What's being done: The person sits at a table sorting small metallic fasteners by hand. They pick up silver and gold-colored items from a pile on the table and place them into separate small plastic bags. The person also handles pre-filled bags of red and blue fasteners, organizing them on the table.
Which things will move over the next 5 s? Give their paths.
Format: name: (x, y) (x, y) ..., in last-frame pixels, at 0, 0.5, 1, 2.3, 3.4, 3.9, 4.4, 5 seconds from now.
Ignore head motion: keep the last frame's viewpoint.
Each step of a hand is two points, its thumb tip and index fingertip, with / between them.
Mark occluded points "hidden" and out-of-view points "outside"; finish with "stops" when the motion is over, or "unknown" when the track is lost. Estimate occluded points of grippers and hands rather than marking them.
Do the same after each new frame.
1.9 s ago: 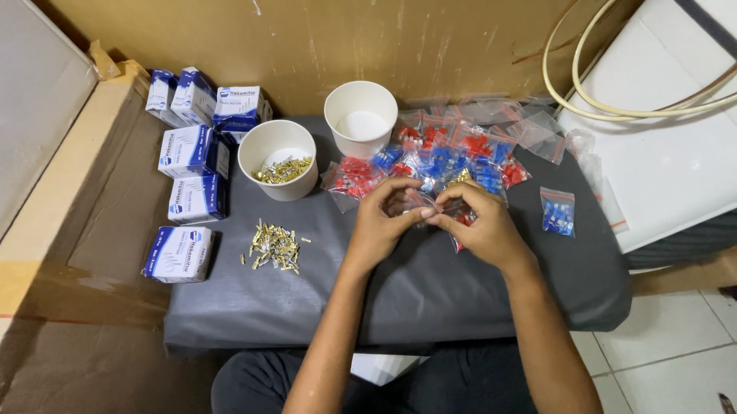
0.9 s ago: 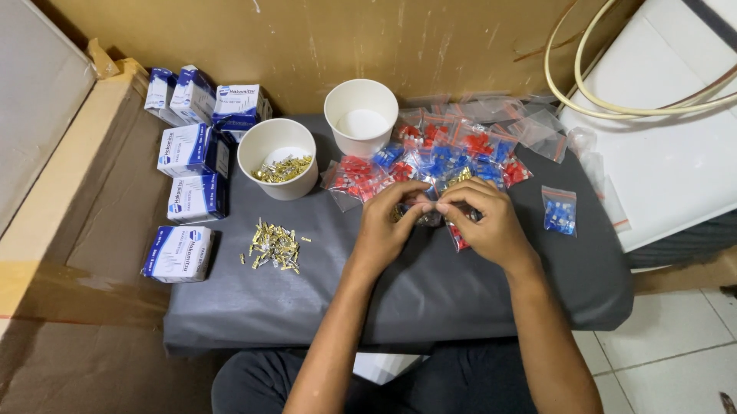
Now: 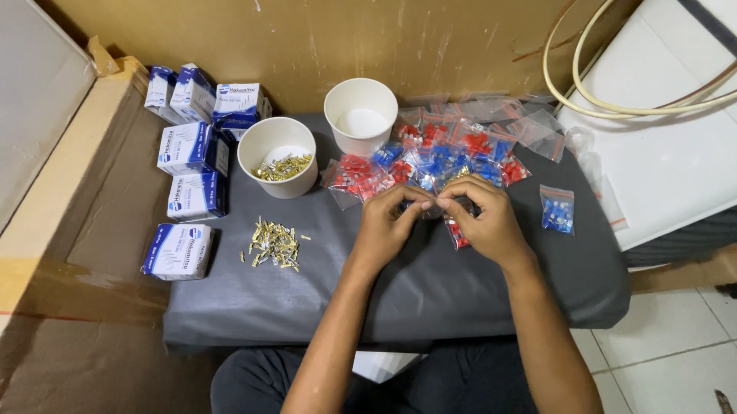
small zip bag of silver fasteners: (424, 208) (422, 206) (429, 204) (427, 194) (415, 204) (426, 201) stops
left hand: (431, 203)/(428, 205) (427, 201)/(425, 199) (439, 220)/(430, 187) (427, 211)/(427, 204) (392, 220)/(390, 209) (285, 259)/(281, 246) (273, 263)/(269, 260) (264, 259)/(264, 258)
right hand: (440, 199)/(441, 203) (441, 193)/(442, 195) (447, 191)/(448, 191) (440, 209)/(437, 195) (396, 210)/(389, 193) (309, 253)/(299, 242) (289, 262)/(290, 254) (289, 252)/(287, 249)

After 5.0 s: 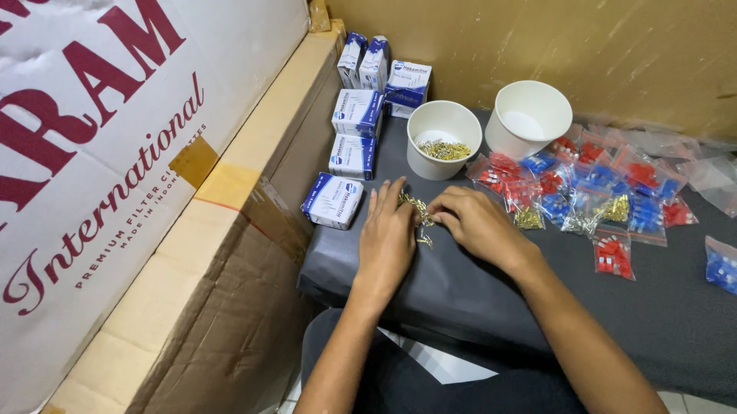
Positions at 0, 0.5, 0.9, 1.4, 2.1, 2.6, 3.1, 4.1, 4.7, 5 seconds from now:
small gold fastener: hidden (434, 216) (441, 221) (473, 229) (573, 251) (588, 254) (584, 255) (577, 258) stops
left hand: (415, 219)/(414, 218) (430, 225)/(429, 220) (435, 227)/(434, 224) (458, 230)/(457, 225) (560, 258)/(559, 251) (574, 257)/(576, 250) (501, 244)/(503, 228) (408, 221)/(410, 219) (434, 261)/(418, 220) (424, 227)/(414, 207)
right hand: (437, 220)/(435, 217) (442, 221)/(435, 211) (448, 225)/(442, 216) (480, 233)/(472, 228) (581, 257)/(573, 251) (588, 263)/(583, 251) (528, 253)/(527, 232) (442, 222)/(441, 222) (432, 214)/(432, 209) (433, 213)/(434, 208)

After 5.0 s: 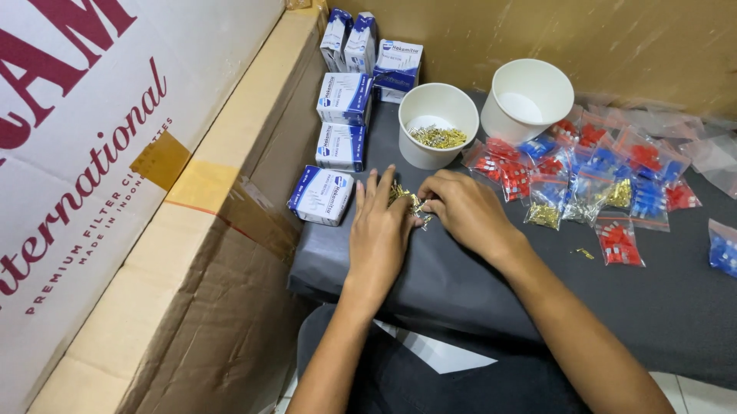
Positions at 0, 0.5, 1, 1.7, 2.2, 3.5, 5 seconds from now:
small gold fastener: hidden hidden hidden (425, 207) (430, 208) (596, 252) hidden
left hand: (420, 224)/(409, 202) (409, 202)/(415, 198) (399, 202)/(407, 194) (410, 208)/(420, 201) (415, 206)/(415, 203) (585, 246)/(578, 243) (375, 201)/(375, 194)
right hand: (429, 208)/(430, 202) (434, 200)/(432, 196) (435, 210)/(430, 203) (435, 213)/(433, 203) (444, 210)/(441, 208) (614, 252)/(612, 251) (398, 202)/(394, 196)

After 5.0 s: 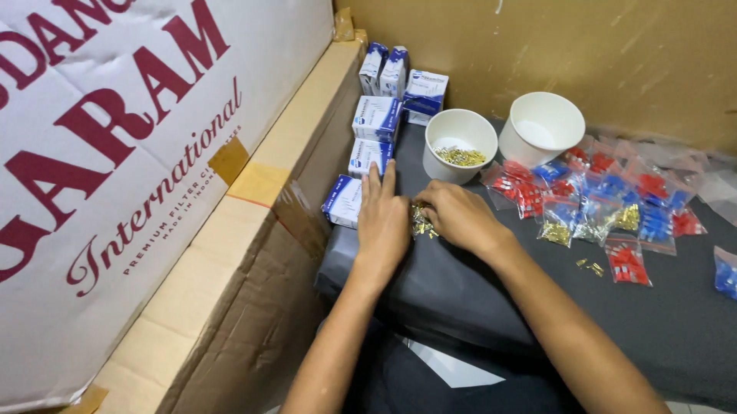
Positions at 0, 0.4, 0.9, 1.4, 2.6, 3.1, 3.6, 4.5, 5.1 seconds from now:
small gold fastener: hidden hidden hidden (435, 210) (609, 267) (598, 261) hidden hidden hidden
left hand: (406, 211)/(406, 204) (404, 210)/(407, 205) (411, 209)/(413, 202) (428, 216)/(421, 210) (593, 281)/(592, 264) (569, 280)/(571, 254) (484, 237)/(483, 223) (404, 215)/(411, 210) (399, 217)/(410, 213)
right hand: (426, 212)/(423, 207) (431, 211)/(432, 210) (441, 210)/(438, 209) (449, 213)/(444, 210) (625, 274)/(617, 265) (614, 272)/(607, 259) (528, 247)/(522, 236) (434, 217)/(432, 216) (441, 220)/(435, 213)

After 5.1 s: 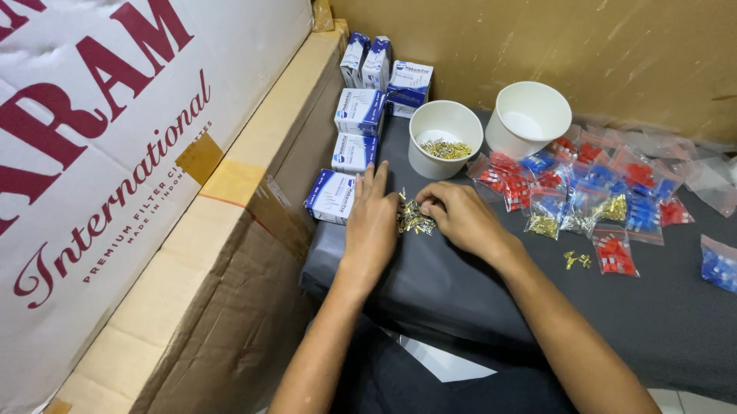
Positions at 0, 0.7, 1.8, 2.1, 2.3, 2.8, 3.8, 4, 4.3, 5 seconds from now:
small gold fastener: hidden hidden (426, 217) (439, 218) (473, 224) (586, 251) hidden hidden hidden hidden
left hand: (384, 211)/(396, 206) (415, 217)/(413, 208) (406, 218)/(411, 216) (423, 218)/(429, 220) (452, 223)/(455, 221) (560, 249)/(558, 243) (533, 243)/(535, 231) (491, 237)/(493, 225) (439, 228)/(439, 215) (387, 213)/(391, 207)
right hand: (428, 212)/(422, 205) (431, 216)/(423, 207) (436, 222)/(432, 215) (451, 221)/(445, 214) (486, 228)/(483, 221) (597, 260)/(596, 252) (571, 245)/(571, 242) (534, 239)/(533, 235) (471, 233)/(467, 224) (412, 218)/(410, 212)

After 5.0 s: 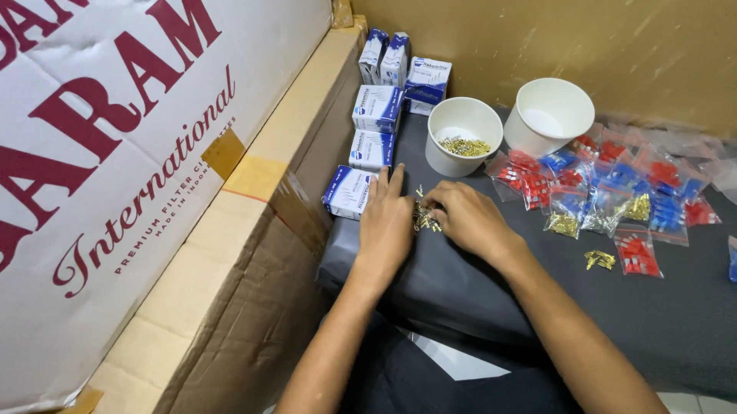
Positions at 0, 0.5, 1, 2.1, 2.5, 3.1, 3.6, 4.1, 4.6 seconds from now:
small gold fastener: hidden hidden hidden hidden (438, 210) (443, 208) (476, 220) (573, 238) (607, 254)
left hand: (408, 211)/(412, 205) (403, 209)/(411, 203) (424, 216)/(421, 205) (414, 214)/(419, 209) (424, 214)/(428, 211) (425, 210)/(427, 207) (470, 222)/(462, 213) (561, 245)/(555, 233) (591, 254)/(588, 247)
right hand: (433, 217)/(431, 211) (438, 206)/(434, 203) (449, 204)/(440, 196) (444, 215)/(444, 214) (450, 212)/(450, 213) (453, 211)/(449, 211) (491, 227)/(487, 224) (594, 244)/(586, 242) (625, 255)/(617, 253)

